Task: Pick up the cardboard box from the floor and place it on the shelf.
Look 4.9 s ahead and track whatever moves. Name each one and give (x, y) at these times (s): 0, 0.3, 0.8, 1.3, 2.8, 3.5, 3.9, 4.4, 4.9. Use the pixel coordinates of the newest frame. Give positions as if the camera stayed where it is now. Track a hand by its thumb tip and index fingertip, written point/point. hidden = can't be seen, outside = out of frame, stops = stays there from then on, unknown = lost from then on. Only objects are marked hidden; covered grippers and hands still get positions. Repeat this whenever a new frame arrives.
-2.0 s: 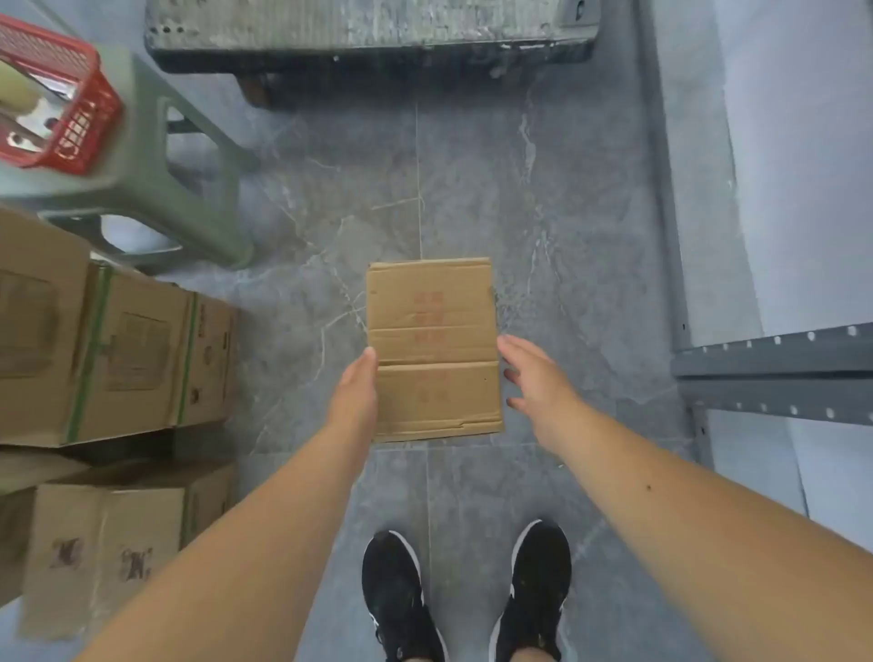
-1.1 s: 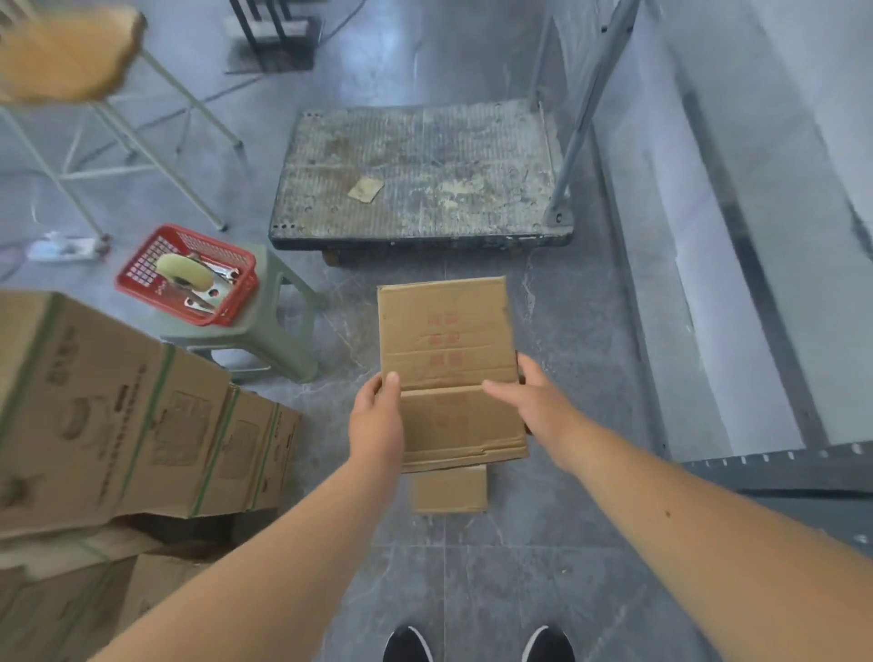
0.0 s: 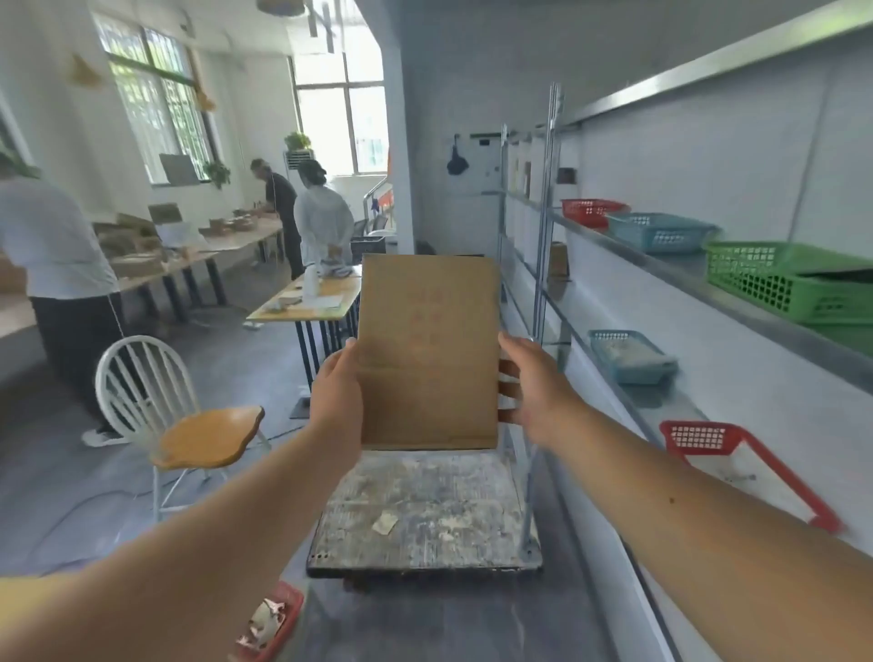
large cardboard box with shipping label and note: (428, 352) (433, 267) (446, 115) (444, 45) (454, 131) (443, 149) (443, 159) (457, 106) (476, 78)
left hand: (349, 335)/(358, 348) (331, 251)/(356, 270) (328, 126)/(357, 116) outside/(326, 11) (308, 68)/(335, 85) (306, 45)/(309, 93) (292, 15)/(246, 42) (305, 71)/outside (292, 79)/(232, 71)
right hand: (496, 334)/(484, 345) (528, 243)/(500, 262) (599, 49)/(531, 115) (637, 9)/(562, 88) (611, 40)/(555, 113) (580, 124)/(519, 165) (517, 223)/(519, 161) (583, 169)/(586, 135) (640, 70)/(624, 86)

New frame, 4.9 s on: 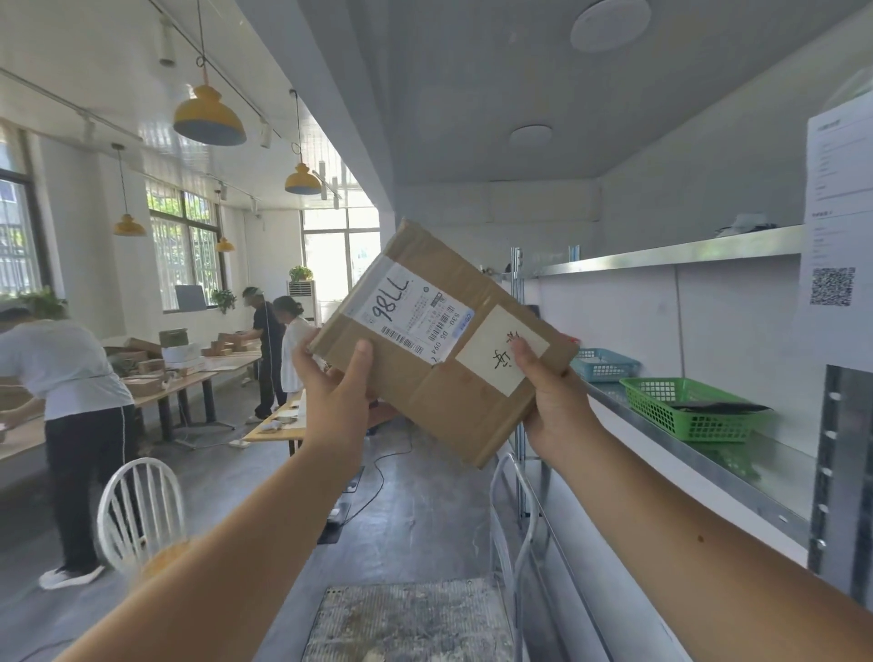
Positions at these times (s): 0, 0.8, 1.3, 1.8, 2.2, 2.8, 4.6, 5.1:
large cardboard box with shipping label and note: (443, 341) (462, 331) (463, 350) (473, 353) (470, 355) (453, 366) (457, 390) (500, 432)
left hand: (365, 344)/(334, 334) (321, 378)/(375, 409) (331, 363)/(416, 400) (366, 384)/(380, 372) (369, 376)/(378, 364) (370, 369)/(373, 376) (387, 396)/(395, 374) (423, 427)/(434, 428)
right hand: (508, 345)/(511, 337) (511, 371)/(510, 355) (524, 364)/(532, 337) (509, 358)/(499, 346) (503, 369)/(502, 353) (529, 357)/(492, 366) (537, 384)/(511, 365) (575, 436)/(546, 424)

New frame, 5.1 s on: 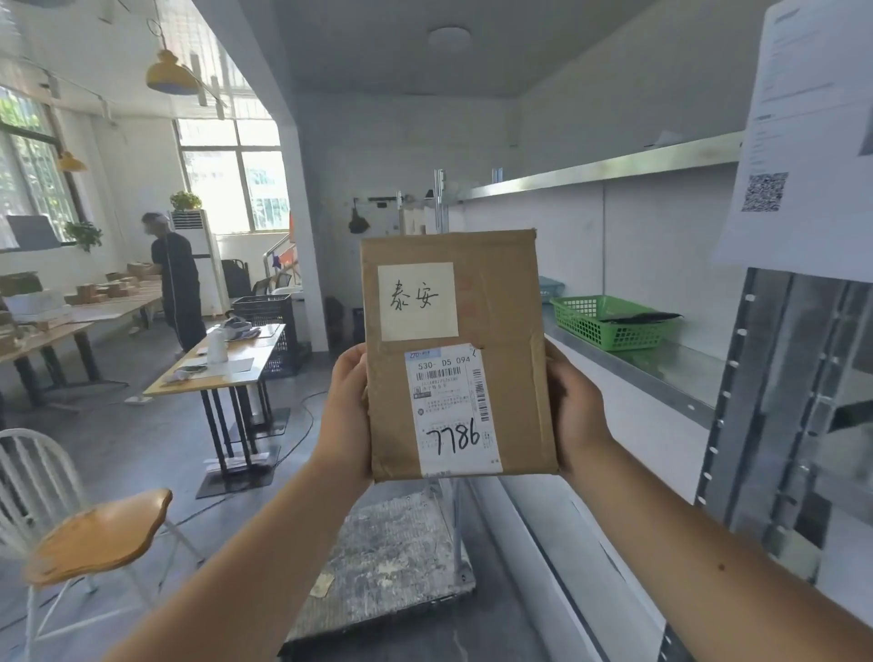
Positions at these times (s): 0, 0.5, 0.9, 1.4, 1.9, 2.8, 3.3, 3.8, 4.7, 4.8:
large cardboard box with shipping label and note: (458, 355) (614, 380) (750, 401) (792, 434) outside hidden hidden hidden hidden hidden
left hand: (374, 357)/(385, 357) (519, 362)/(535, 371) (628, 371)/(639, 374) (670, 387)/(675, 400) (867, 457)/outside unknown
right hand: (535, 351)/(504, 342) (710, 393)/(675, 377) outside/(838, 398) outside outside unknown

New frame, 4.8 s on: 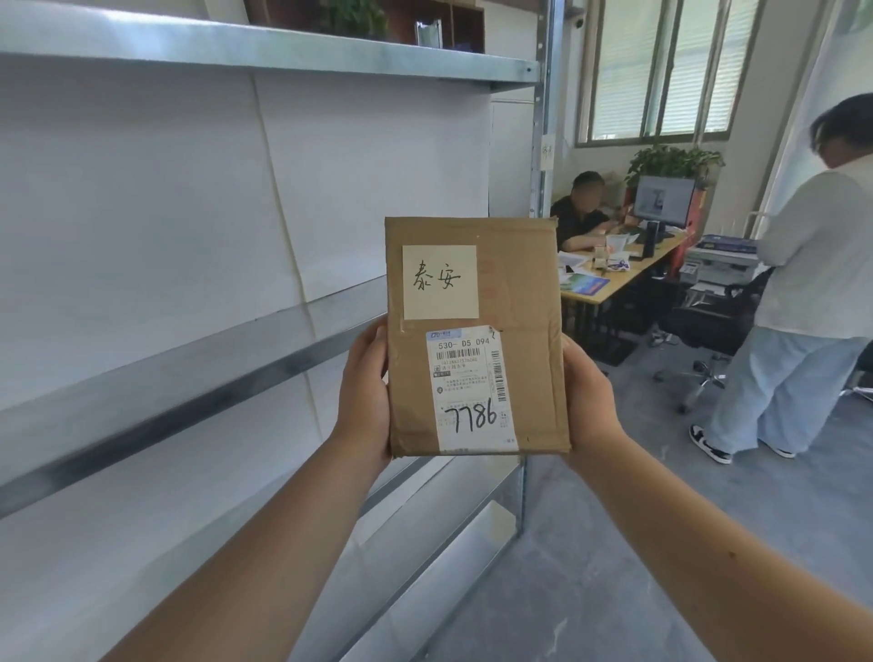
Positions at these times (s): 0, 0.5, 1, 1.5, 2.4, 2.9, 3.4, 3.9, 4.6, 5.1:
large cardboard box with shipping label and note: (476, 336) (523, 320) (514, 303) (536, 295) (575, 332) (553, 368) (516, 384) (492, 391) (482, 387) (463, 378)
left hand: (392, 321)/(409, 321) (469, 314)/(471, 317) (484, 291)/(478, 298) (525, 284)/(502, 294) (559, 334)/(542, 343) (544, 363)/(528, 377) (492, 384)/(499, 388) (456, 393)/(468, 401) (439, 377)/(453, 394) (430, 379)/(419, 379)
right hand: (545, 342)/(522, 352) (594, 312)/(574, 315) (574, 289)/(555, 291) (588, 278)/(566, 282) (612, 314)/(597, 314) (589, 348)/(571, 353) (557, 359)/(538, 374) (522, 378)/(515, 377) (506, 376)/(513, 380) (484, 371)/(495, 379)

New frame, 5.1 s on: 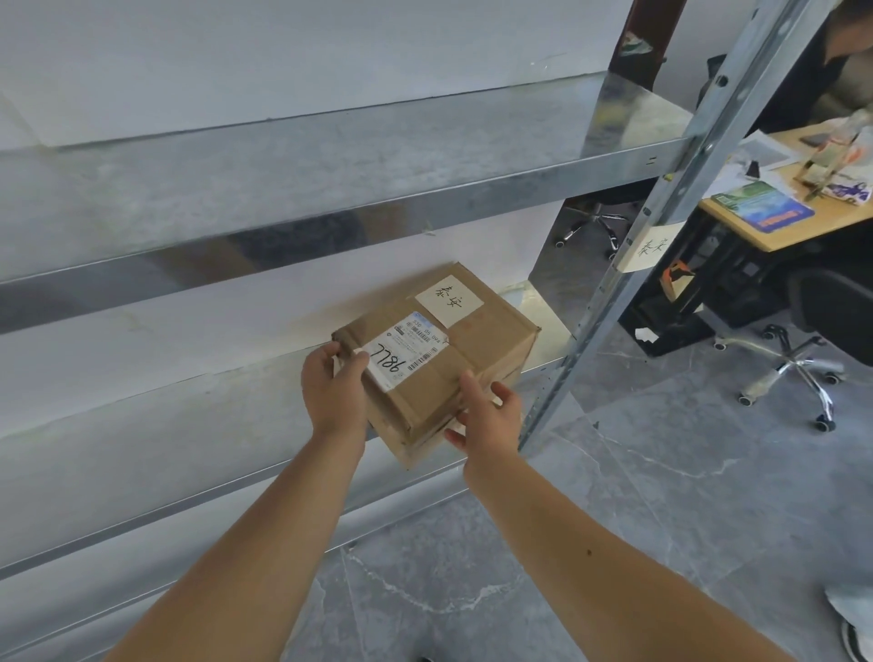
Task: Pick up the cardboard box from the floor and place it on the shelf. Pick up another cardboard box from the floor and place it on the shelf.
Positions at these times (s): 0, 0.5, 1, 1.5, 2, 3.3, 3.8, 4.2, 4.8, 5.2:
large cardboard box with shipping label and note: (434, 359) (433, 340) (439, 340) (448, 343) (448, 343) hidden hidden hidden hidden hidden
left hand: (359, 355)/(344, 345) (364, 337)/(340, 321) (374, 345)/(355, 332) (352, 414)/(323, 389) (128, 659)/(142, 602) unknown
right hand: (464, 373)/(486, 383) (455, 376)/(464, 375) (464, 394)/(467, 381) (424, 401)/(420, 399) (263, 512)/(248, 514) unknown

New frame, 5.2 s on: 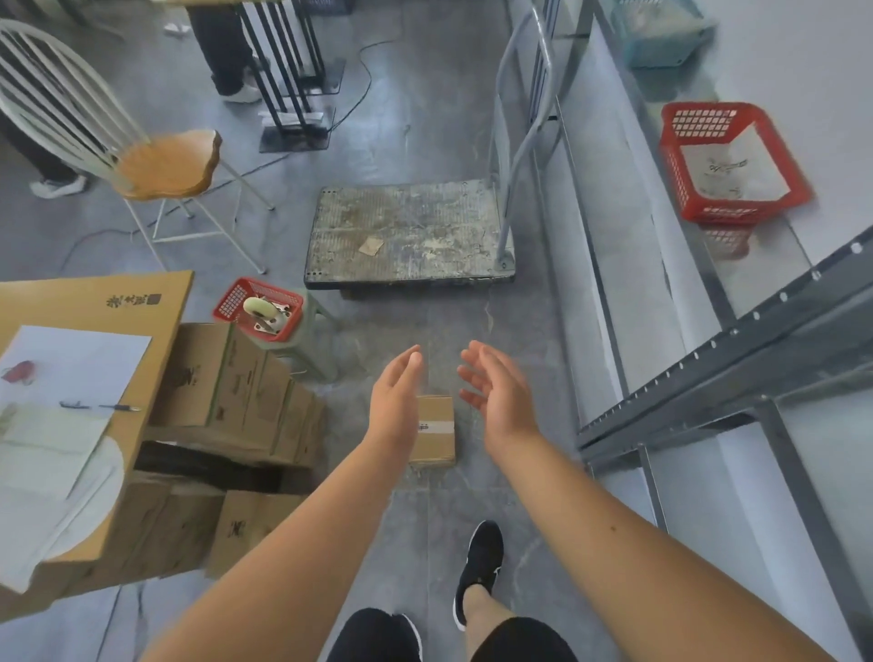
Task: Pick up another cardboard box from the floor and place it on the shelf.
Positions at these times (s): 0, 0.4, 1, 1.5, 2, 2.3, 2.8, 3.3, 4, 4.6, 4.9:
small cardboard box with white tape strip: (430, 429) (430, 429) (430, 429) (430, 429) (430, 429) (431, 427) (428, 438) (421, 420) (393, 317) (343, 139) outside
left hand: (418, 355)/(421, 347) (409, 352)/(412, 352) (389, 404)/(394, 406) (399, 429)/(398, 436) (403, 425)/(403, 431) (414, 423)/(405, 427) (412, 423)/(406, 431) (399, 402)/(394, 411) (341, 286)/(360, 301) (249, 96)/(281, 123) outside
right hand: (479, 350)/(468, 347) (451, 346)/(445, 344) (433, 398)/(437, 394) (441, 413)/(442, 414) (439, 418)/(447, 422) (430, 420)/(453, 417) (436, 430)/(445, 428) (431, 416)/(442, 409) (412, 319)/(423, 305) (373, 131)/(387, 111) outside

